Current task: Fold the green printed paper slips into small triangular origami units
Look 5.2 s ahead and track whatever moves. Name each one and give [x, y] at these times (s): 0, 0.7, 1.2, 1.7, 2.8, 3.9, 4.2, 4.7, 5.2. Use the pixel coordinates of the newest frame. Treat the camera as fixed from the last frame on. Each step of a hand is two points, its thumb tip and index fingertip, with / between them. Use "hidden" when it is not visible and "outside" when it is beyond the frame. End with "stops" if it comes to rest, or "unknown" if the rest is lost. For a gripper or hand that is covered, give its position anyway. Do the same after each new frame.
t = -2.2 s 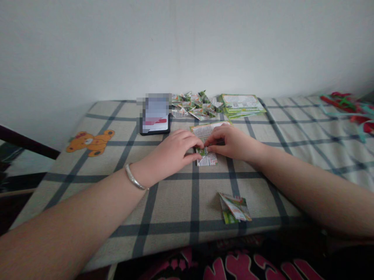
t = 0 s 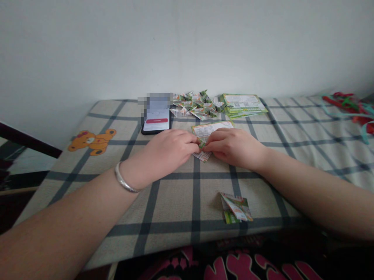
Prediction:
folded green printed paper slip: [202, 152] [202, 150] [203, 149] [203, 150] [203, 149] [202, 148] [204, 139] [205, 142] [206, 143]
left hand: [192, 151]/[196, 152] [188, 152]/[196, 153] [184, 152]/[191, 153] [184, 152]/[192, 155] [196, 150]/[203, 138] [197, 143]/[196, 141] [197, 142]/[196, 142] [196, 139]/[196, 141] [198, 144]/[199, 146]
right hand: [213, 149]/[203, 153] [217, 151]/[210, 154] [223, 150]/[219, 155] [224, 150]/[216, 154] [214, 147]/[214, 147] [213, 141]/[213, 144] [214, 139]/[215, 140] [211, 152]/[212, 145] [216, 142]/[211, 144]

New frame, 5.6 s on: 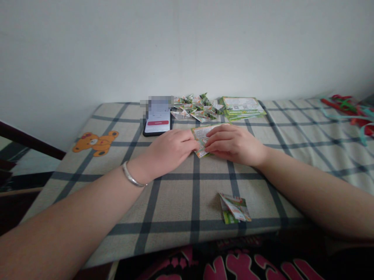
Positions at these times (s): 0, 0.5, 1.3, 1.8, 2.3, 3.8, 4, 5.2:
left hand: [194, 148]/[195, 151] [198, 159]/[194, 155] [196, 153]/[194, 152] [195, 152]/[193, 151] [193, 150]/[192, 153] [196, 146]/[189, 151] [198, 149]/[191, 154] [196, 150]/[191, 150]
right hand: [212, 152]/[204, 154] [210, 157]/[205, 155] [212, 151]/[207, 150] [213, 150]/[210, 152] [213, 152]/[210, 153] [207, 145]/[213, 149] [205, 146]/[216, 151] [205, 152]/[205, 153]

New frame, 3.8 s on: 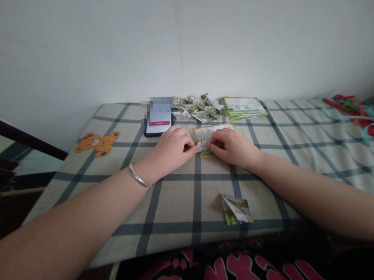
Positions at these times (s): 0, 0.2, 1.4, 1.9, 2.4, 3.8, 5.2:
left hand: [198, 147]/[191, 152] [200, 149]/[193, 155] [198, 151]/[193, 151] [198, 152]/[197, 150] [197, 154]/[202, 157] [189, 158]/[197, 159] [190, 157]/[194, 160]
right hand: [209, 146]/[215, 149] [207, 146]/[218, 152] [207, 153]/[207, 154] [208, 153]/[206, 153] [208, 152]/[206, 152] [213, 155]/[207, 158] [223, 153]/[224, 159]

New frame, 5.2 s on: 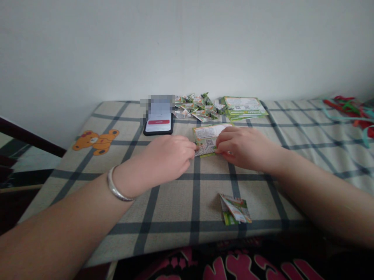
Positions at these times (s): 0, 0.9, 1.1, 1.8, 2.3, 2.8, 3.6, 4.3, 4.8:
left hand: [189, 157]/[193, 159] [196, 153]/[199, 149] [196, 153]/[199, 149] [194, 145]/[199, 143] [200, 146]/[200, 145] [198, 148]/[200, 144] [200, 145]/[201, 138] [196, 147]/[200, 144] [196, 148]/[202, 150]
right hand: [222, 153]/[223, 158] [212, 150]/[210, 149] [212, 150]/[211, 147] [211, 149]/[207, 148] [209, 150]/[207, 146] [210, 150]/[206, 142] [206, 145]/[201, 139] [208, 144]/[201, 145] [210, 147]/[204, 149]

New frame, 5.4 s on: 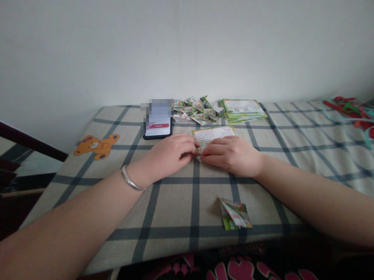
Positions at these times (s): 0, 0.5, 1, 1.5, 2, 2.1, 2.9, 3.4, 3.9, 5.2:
folded green printed paper slip: [199, 154] [196, 153] [198, 150] [204, 148] [203, 152] [203, 152] [200, 149] stops
left hand: [193, 154]/[196, 157] [197, 158]/[202, 145] [195, 155]/[199, 140] [199, 150]/[205, 144] [202, 155]/[198, 156] [202, 155]/[198, 157] [199, 153]/[190, 156] [197, 154]/[192, 157] [197, 149]/[198, 151] [189, 152]/[192, 153]
right hand: [208, 162]/[203, 162] [204, 163]/[203, 161] [203, 159]/[206, 147] [204, 154]/[204, 150] [203, 156]/[206, 157] [203, 157]/[205, 157] [202, 153]/[207, 157] [205, 153]/[204, 156] [205, 153]/[204, 152] [208, 155]/[205, 155]

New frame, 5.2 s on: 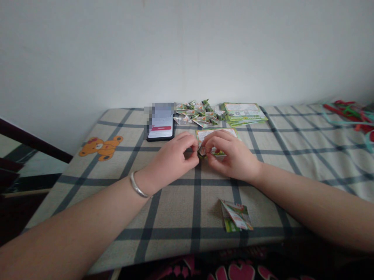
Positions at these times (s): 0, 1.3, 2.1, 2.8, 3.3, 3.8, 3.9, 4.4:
folded green printed paper slip: [202, 152] [201, 149] [203, 153] [204, 156] [207, 157] stops
left hand: [192, 154]/[195, 155] [195, 149]/[197, 146] [198, 151]/[198, 151] [198, 154]/[199, 157] [199, 154]/[201, 158] stops

